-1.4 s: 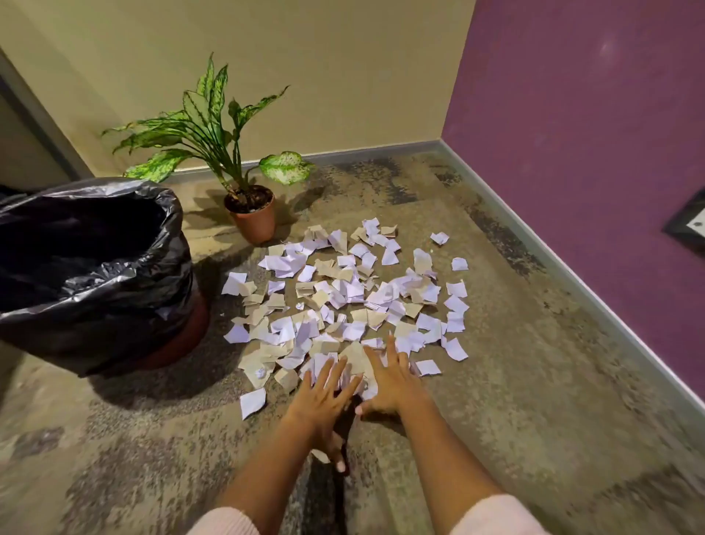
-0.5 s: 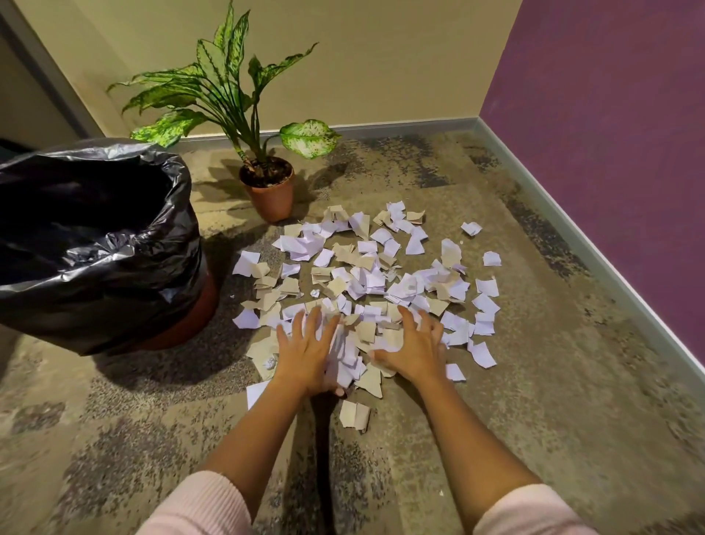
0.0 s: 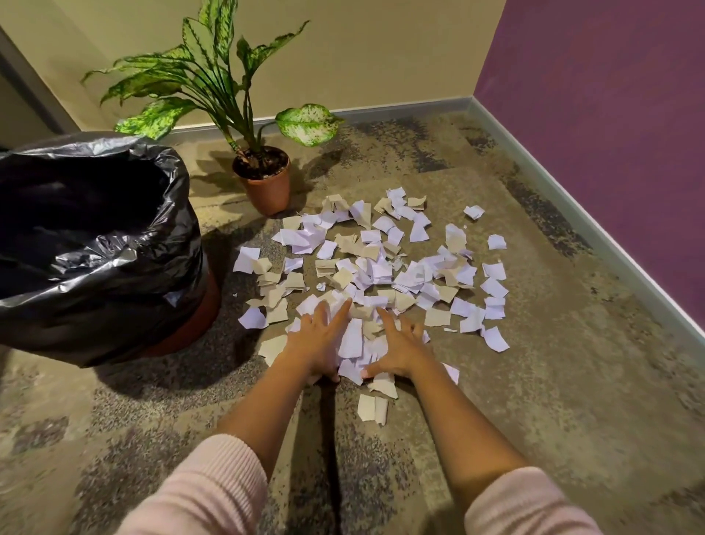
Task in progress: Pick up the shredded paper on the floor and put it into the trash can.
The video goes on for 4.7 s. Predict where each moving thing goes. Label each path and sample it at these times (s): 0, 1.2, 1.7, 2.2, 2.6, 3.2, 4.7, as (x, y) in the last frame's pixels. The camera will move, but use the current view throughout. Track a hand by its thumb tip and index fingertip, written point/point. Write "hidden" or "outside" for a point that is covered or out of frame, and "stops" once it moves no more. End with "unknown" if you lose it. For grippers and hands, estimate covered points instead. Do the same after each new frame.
bunch of mostly white paper scraps: (355, 340) (335, 275) (228, 143) (69, 149) (76, 211) (88, 257) (88, 257)
left hand: (340, 370)/(348, 301) (295, 273)/(299, 274) (172, 136)/(181, 132) (7, 179)/(38, 169) (36, 219)/(53, 209) (31, 219)/(51, 178) (385, 408)/(368, 351)
right hand: (362, 375)/(381, 308) (371, 286)/(362, 269) (261, 168)/(247, 136) (111, 145)/(96, 123) (98, 196)/(85, 183) (67, 178)/(82, 150) (388, 381)/(396, 336)

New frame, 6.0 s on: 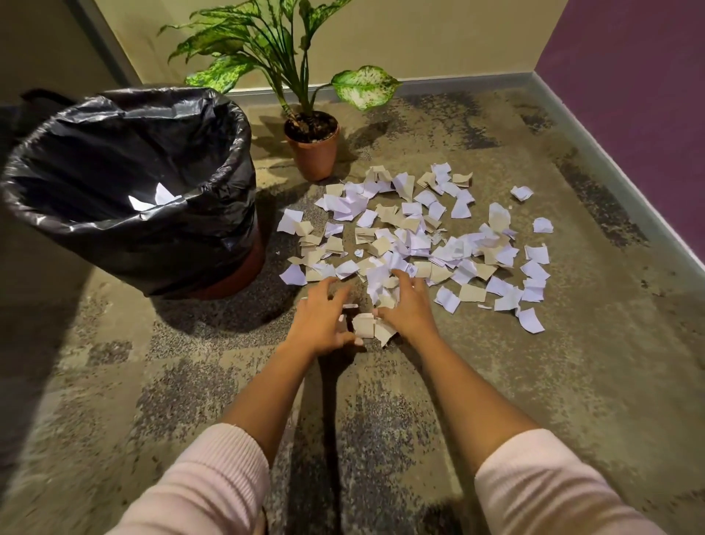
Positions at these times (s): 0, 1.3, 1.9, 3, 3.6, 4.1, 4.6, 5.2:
bunch of beige and white paper scraps: (369, 314) (376, 283) (385, 276) (384, 261) (355, 181) (264, 91) (159, 131) (166, 203)
left hand: (357, 341)/(349, 283) (367, 311)/(360, 252) (370, 287)/(380, 251) (344, 256)/(351, 258) (310, 174)/(326, 173) (206, 85)/(230, 88) (123, 140)/(143, 133) (143, 148)/(154, 127)
right hand: (373, 311)/(392, 271) (390, 300)/(401, 244) (394, 300)/(387, 252) (409, 278)/(402, 261) (392, 202)/(377, 183) (291, 110)/(269, 92) (184, 131)/(164, 112) (188, 124)/(174, 105)

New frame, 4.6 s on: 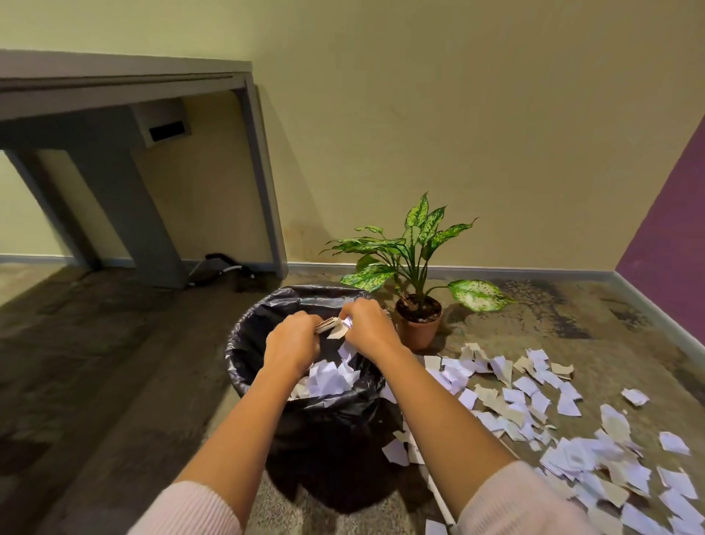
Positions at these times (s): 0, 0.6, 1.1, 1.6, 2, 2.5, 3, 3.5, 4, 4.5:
bunch of beige and white paper scraps: (334, 327) (322, 380) stops
small bunch of beige and white paper scraps: hidden hidden (476, 521) (476, 521) (482, 533) (470, 526) (465, 517) (471, 516) (477, 490) (476, 443)
left hand: (313, 334)/(323, 327) (322, 339)/(329, 322) (421, 352)/(428, 337) (486, 454)/(487, 426) outside/(458, 482) outside/(453, 474) outside/(472, 486) (469, 524)/(470, 510) (464, 500)/(462, 501) (463, 444)/(468, 445)
right hand: (355, 332)/(341, 315) (361, 329)/(350, 312) (445, 361)/(433, 343) (531, 462)/(510, 434) outside/(529, 495) outside/(511, 501) outside/(481, 488) (499, 531)/(488, 507) (519, 520)/(502, 493) (513, 465)/(496, 442)

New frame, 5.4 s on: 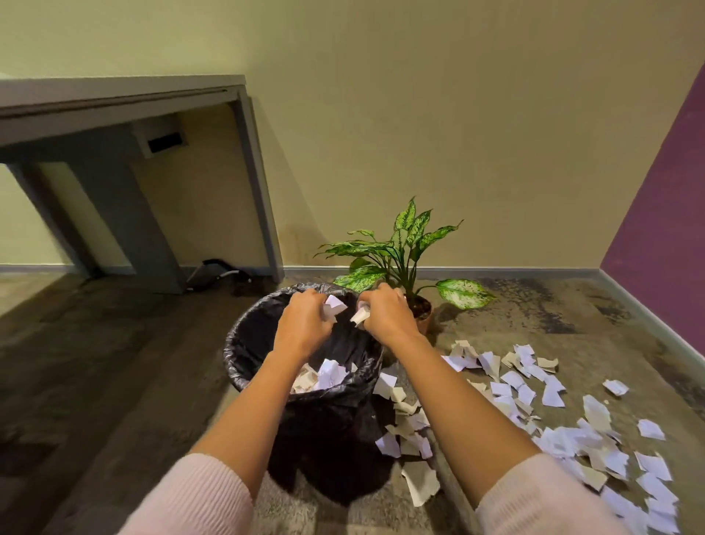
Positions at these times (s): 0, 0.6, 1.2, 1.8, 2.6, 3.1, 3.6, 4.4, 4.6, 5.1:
small bunch of beige and white paper scraps: (347, 310) (320, 356) (296, 374) (296, 374) hidden hidden hidden hidden hidden hidden
bunch of mixed paper and cardboard scraps: hidden hidden hidden hidden (462, 443) (462, 443) (462, 443) (453, 458) (451, 454) (438, 436)
left hand: (319, 316)/(318, 320) (312, 346)/(303, 315) (379, 320)/(367, 300) (460, 435)/(452, 404) (501, 514)/(500, 497) (502, 504)/(499, 495) (464, 470)/(458, 466) (438, 497)/(425, 459) (437, 489)/(424, 454) (430, 478)/(406, 405)
right hand: (367, 316)/(358, 307) (329, 344)/(323, 311) (393, 323)/(387, 302) (500, 422)/(487, 399) (537, 529)/(526, 510) (538, 526)/(529, 527) (515, 490)/(504, 489) (475, 482)/(483, 431) (473, 475)/(475, 425) (451, 462)/(459, 399)

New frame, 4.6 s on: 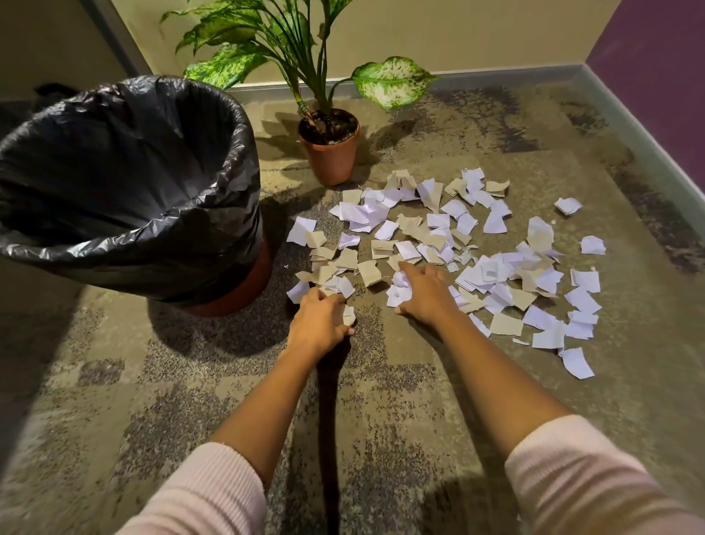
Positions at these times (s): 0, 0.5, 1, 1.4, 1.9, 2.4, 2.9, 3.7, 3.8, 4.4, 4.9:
bunch of mixed paper and cardboard scraps: (372, 295) (358, 279) (357, 279) (362, 283) (376, 291) (377, 244) (336, 152) (195, 157) (204, 160) (165, 226) (165, 226)
left hand: (353, 330)/(342, 298) (346, 321)/(319, 248) (345, 315)/(348, 250) (350, 302)/(353, 271) (355, 304)/(357, 279) (361, 271)/(363, 240) (309, 170)/(306, 128) (133, 153)/(124, 108) (136, 153)/(122, 106) (199, 125)/(198, 93) (355, 223)/(360, 187)
right hand: (395, 312)/(404, 262) (370, 303)/(385, 235) (374, 308)/(357, 252) (382, 289)/(360, 271) (409, 295)/(391, 286) (410, 249)/(385, 239) (343, 144)/(316, 124) (179, 134)/(142, 99) (170, 143)/(142, 98) (255, 127)/(235, 80) (401, 209)/(385, 169)

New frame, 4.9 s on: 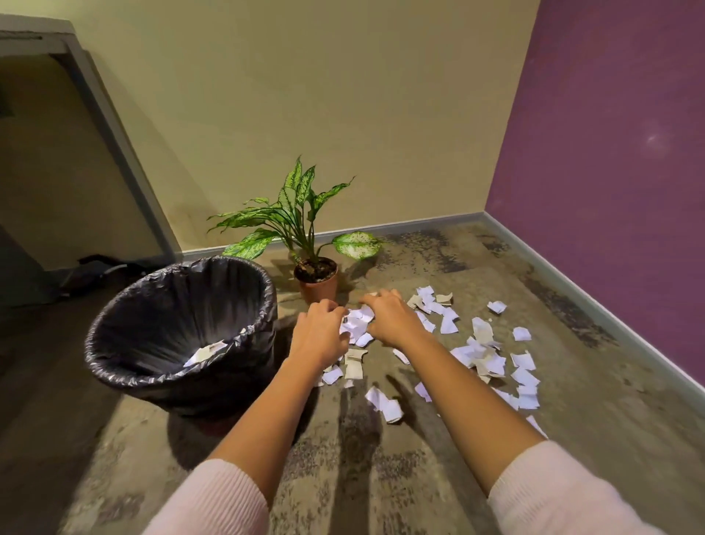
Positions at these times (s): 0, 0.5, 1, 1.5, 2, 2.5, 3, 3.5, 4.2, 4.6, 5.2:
bunch of white and beige paper scraps: (483, 362) (483, 362) (459, 376) (470, 383) (458, 379) (470, 375) (452, 377) (446, 373) (416, 324) (394, 302) (269, 259)
left hand: (349, 337)/(348, 313) (410, 417)/(398, 375) (444, 407)/(438, 360) (441, 429)/(437, 369) (450, 427)/(449, 362) (456, 410)/(459, 342) (447, 383)/(447, 368) (429, 377)/(429, 374) (395, 319)/(393, 322) (368, 303)/(369, 302) (232, 276)/(243, 271)
right hand: (377, 325)/(363, 300) (447, 396)/(445, 362) (481, 406)/(481, 353) (516, 438)/(522, 377) (475, 393)/(485, 348) (489, 395)/(497, 342) (469, 400)/(457, 368) (473, 387)/(464, 382) (436, 335)/(423, 328) (412, 316)/(400, 308) (289, 271)/(276, 264)

